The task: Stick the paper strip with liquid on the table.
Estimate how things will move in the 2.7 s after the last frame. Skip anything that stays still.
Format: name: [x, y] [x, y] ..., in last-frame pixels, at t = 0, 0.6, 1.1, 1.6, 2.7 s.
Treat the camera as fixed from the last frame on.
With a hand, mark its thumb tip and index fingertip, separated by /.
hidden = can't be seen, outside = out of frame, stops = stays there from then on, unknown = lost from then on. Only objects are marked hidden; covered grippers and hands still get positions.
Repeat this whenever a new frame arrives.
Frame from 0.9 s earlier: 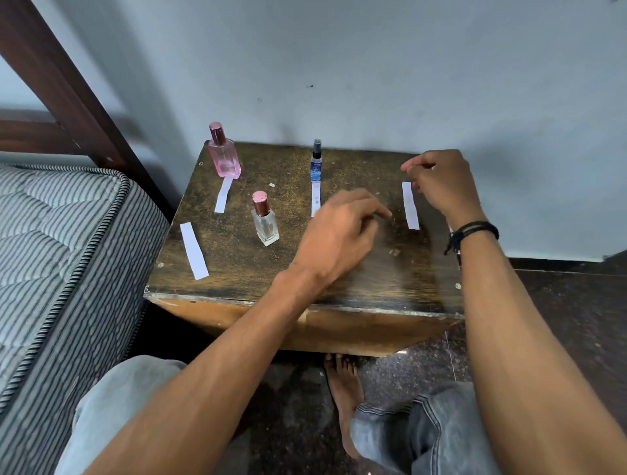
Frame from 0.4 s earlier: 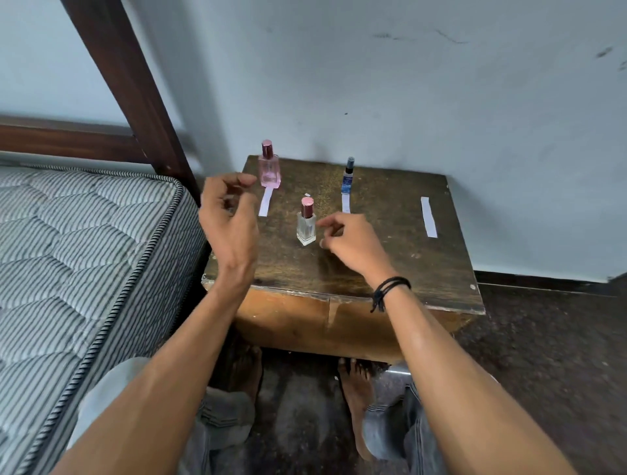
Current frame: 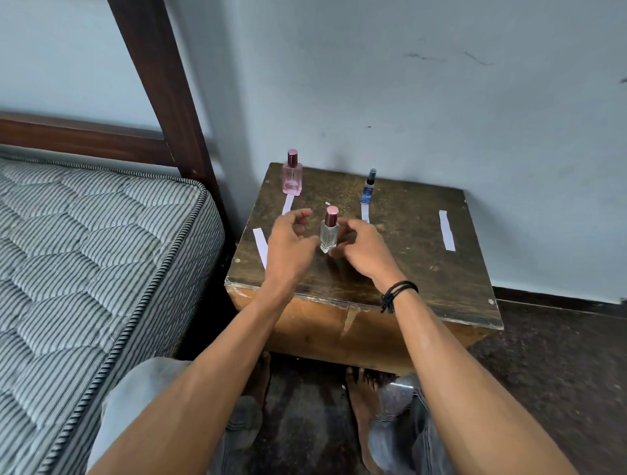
clear glass perfume bottle with pink cap: [329, 231] [346, 222] [407, 209] [448, 197] [454, 197]
left hand: [315, 243]/[311, 213] [344, 235]/[341, 218] [392, 232]/[398, 214] [428, 222]/[438, 204] [433, 227]/[446, 207]
right hand: [331, 253]/[333, 225] [343, 241]/[344, 230] [399, 228]/[404, 209] [438, 214]/[442, 196] [442, 215]/[445, 202]

